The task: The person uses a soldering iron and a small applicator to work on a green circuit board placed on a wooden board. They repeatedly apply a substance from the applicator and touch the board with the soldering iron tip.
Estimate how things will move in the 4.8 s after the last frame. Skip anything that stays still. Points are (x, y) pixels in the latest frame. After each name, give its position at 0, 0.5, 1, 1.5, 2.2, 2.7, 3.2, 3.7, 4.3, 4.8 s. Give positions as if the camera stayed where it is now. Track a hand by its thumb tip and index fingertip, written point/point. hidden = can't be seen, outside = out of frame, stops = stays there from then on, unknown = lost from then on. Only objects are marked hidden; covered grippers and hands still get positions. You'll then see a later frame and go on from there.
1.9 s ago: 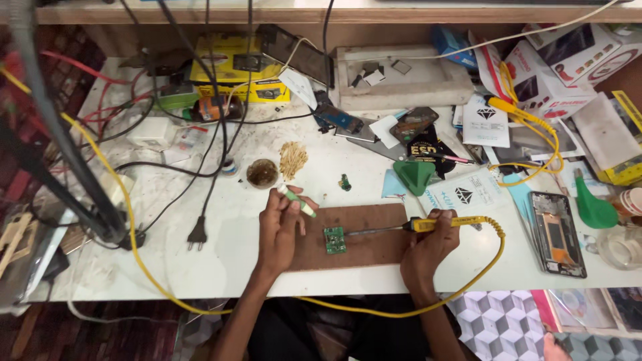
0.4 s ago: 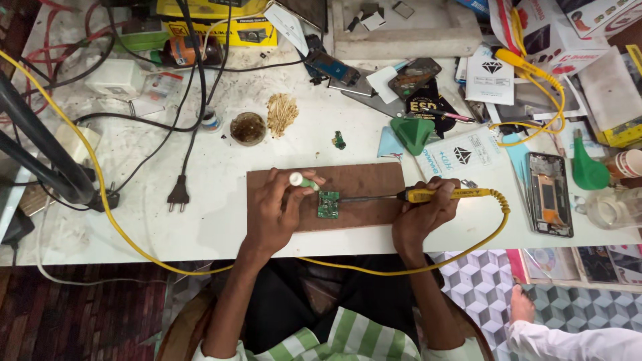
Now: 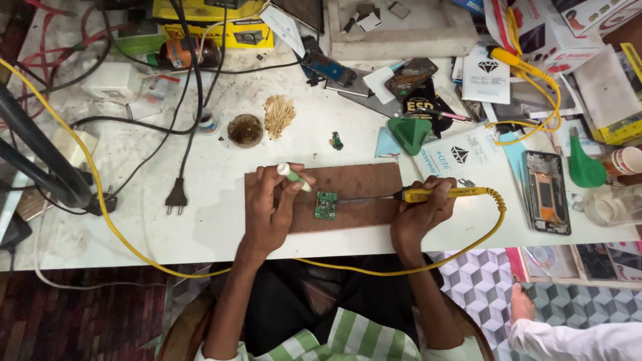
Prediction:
yellow soldering iron: (413, 195) (415, 195) (415, 194) (411, 195) (405, 194) (401, 198) (383, 195) (364, 190) (364, 183) (372, 189)
green and white screwdriver-like applicator: (296, 178) (306, 184) (310, 185) (311, 185) (311, 181) (304, 185) (303, 183) (299, 183) (301, 189) (303, 190)
left hand: (298, 179)/(296, 168) (309, 187)/(309, 175) (311, 190)/(315, 176) (312, 188)/(318, 174) (306, 185)/(317, 167) (300, 188)/(314, 167) (297, 187)/(312, 165) (297, 188)/(307, 173) (298, 192)/(310, 180) (301, 197)/(310, 184)
right hand: (452, 183)/(435, 187) (450, 184)/(435, 190) (453, 184)/(435, 189) (446, 184)/(429, 189) (437, 184)/(424, 189) (430, 184)/(416, 191) (405, 180)/(393, 188) (365, 181)/(367, 186) (360, 179)/(364, 180) (371, 185)/(372, 186)

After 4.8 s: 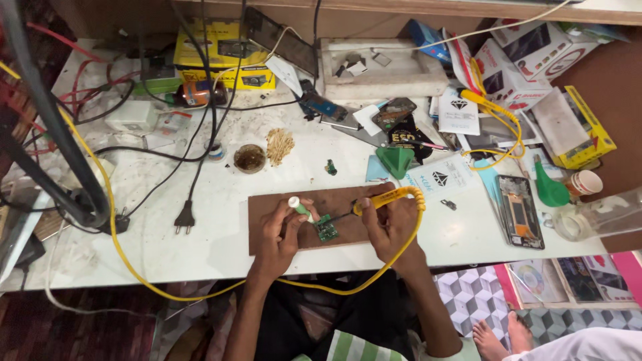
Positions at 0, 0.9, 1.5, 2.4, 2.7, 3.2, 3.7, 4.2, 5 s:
yellow soldering iron: (365, 206) (364, 209) (372, 205) (362, 225) (380, 213) (415, 198) (418, 199) (421, 204) (418, 208)
green and white screwdriver-like applicator: (303, 211) (304, 212) (305, 211) (301, 211) (303, 208) (292, 205) (295, 204) (309, 216) (287, 201)
left hand: (301, 217)/(309, 205) (303, 216)/(311, 205) (305, 217)/(311, 206) (298, 214)/(306, 199) (302, 211)/(308, 197) (295, 207)/(298, 193) (295, 204)/(300, 191) (307, 219)/(313, 211) (288, 204)/(288, 192)
right hand: (364, 201)/(365, 203) (358, 201)/(362, 209) (367, 200)/(371, 196) (357, 218)/(361, 221) (391, 202)/(386, 209) (437, 198)/(424, 199) (440, 200)/(427, 197) (443, 208)/(431, 203) (441, 211)/(426, 205)

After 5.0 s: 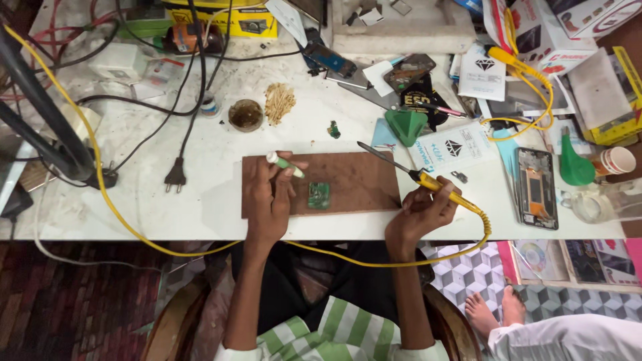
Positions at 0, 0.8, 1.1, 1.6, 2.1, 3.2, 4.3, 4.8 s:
yellow soldering iron: (429, 183) (423, 224) (419, 225) (420, 224) (417, 226) (418, 223) (439, 186) (459, 198)
green and white screwdriver-like applicator: (286, 165) (288, 163) (288, 162) (284, 160) (276, 160) (272, 160) (276, 153) (274, 159)
left hand: (287, 168)/(288, 156) (291, 164)/(292, 154) (290, 162)/(290, 153) (286, 161)/(287, 151) (277, 157)/(278, 148) (270, 160)/(274, 151) (277, 155)/(280, 146) (275, 157)/(277, 149)
right hand: (453, 189)/(439, 180) (459, 220)/(443, 225) (451, 221)/(439, 226) (452, 221)/(441, 225) (447, 224)/(435, 227) (450, 220)/(438, 225) (463, 184)/(450, 187) (482, 195)/(461, 195)

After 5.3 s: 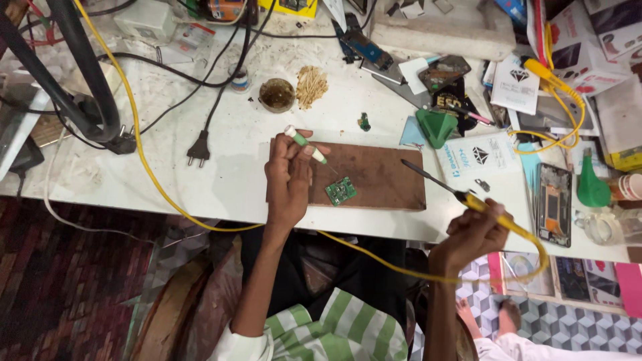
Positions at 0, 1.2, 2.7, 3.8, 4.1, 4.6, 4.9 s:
yellow soldering iron: (475, 204) (471, 217) (451, 204) (434, 202) (431, 206) stops
green and white screwdriver-like applicator: (307, 145) (310, 144) (313, 165) (329, 168) (328, 169) (345, 174) (353, 163)
square green circuit board: (341, 191) (341, 191) (341, 191) (341, 191) (341, 191) (352, 192) (360, 196)
left hand: (308, 145)/(309, 137) (313, 142)/(315, 135) (318, 166)/(324, 158) (331, 171)/(338, 164) (330, 172)/(337, 166) (339, 176)/(351, 169) (349, 169)/(359, 163)
right hand: (503, 205)/(485, 202) (497, 218)/(476, 230) (484, 208)/(459, 204) (466, 197)/(450, 202) (463, 201)/(446, 206) (464, 208)/(449, 211) (465, 213)/(448, 214)

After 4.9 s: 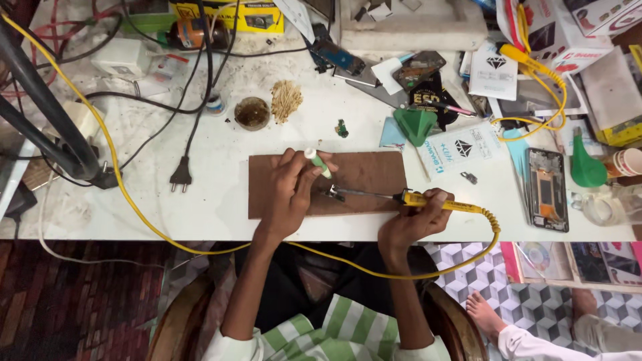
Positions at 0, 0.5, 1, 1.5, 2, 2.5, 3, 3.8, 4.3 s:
yellow soldering iron: (413, 200) (425, 199) (425, 200) (430, 198) (432, 197) (439, 198) (453, 205) (456, 212) (462, 218)
green and white screwdriver-like applicator: (320, 163) (287, 172) (317, 190) (299, 193) (279, 174) (306, 183) (299, 171) stops
left hand: (318, 169)/(329, 163) (289, 178)/(300, 168) (311, 191)/(324, 183) (294, 194)/(303, 186) (287, 178)/(284, 171) (296, 201)/(312, 180) (368, 206)/(362, 182) (365, 205)/(363, 183) (361, 189)/(358, 185)
right hand: (446, 198)/(430, 201) (459, 202)/(438, 200) (458, 206)/(436, 201) (461, 202)/(439, 198) (461, 202)/(440, 198) (468, 202)/(446, 197) (477, 204)/(454, 207) (475, 208)/(453, 215) (482, 214)/(457, 227)

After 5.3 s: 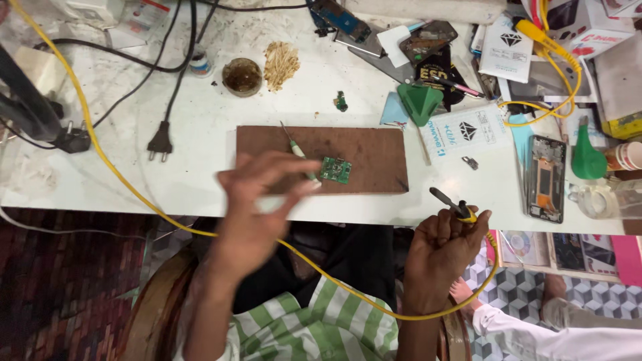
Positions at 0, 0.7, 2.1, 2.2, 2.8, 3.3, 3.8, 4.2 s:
yellow soldering iron: (468, 217) (466, 220) (475, 221) (473, 219) (461, 207) (427, 198) (419, 192) (419, 188)
green and white screwdriver-like applicator: (300, 155) (300, 155) (300, 155) (300, 155) (300, 155) (287, 154) (281, 156) (270, 179)
left hand: (318, 189)/(318, 173) (389, 210)/(384, 205) (174, 187)/(100, 178) (233, 204)/(202, 186) (277, 200)/(300, 166) (295, 190)/(317, 174) (305, 194)/(315, 175) (303, 203)/(319, 186)
right hand: (492, 215)/(468, 219) (491, 219)/(461, 232) (504, 225)/(472, 226) (501, 223)/(472, 221) (493, 220)/(467, 205) (468, 200)/(449, 201) (457, 193)/(441, 194) (455, 184)/(440, 187)

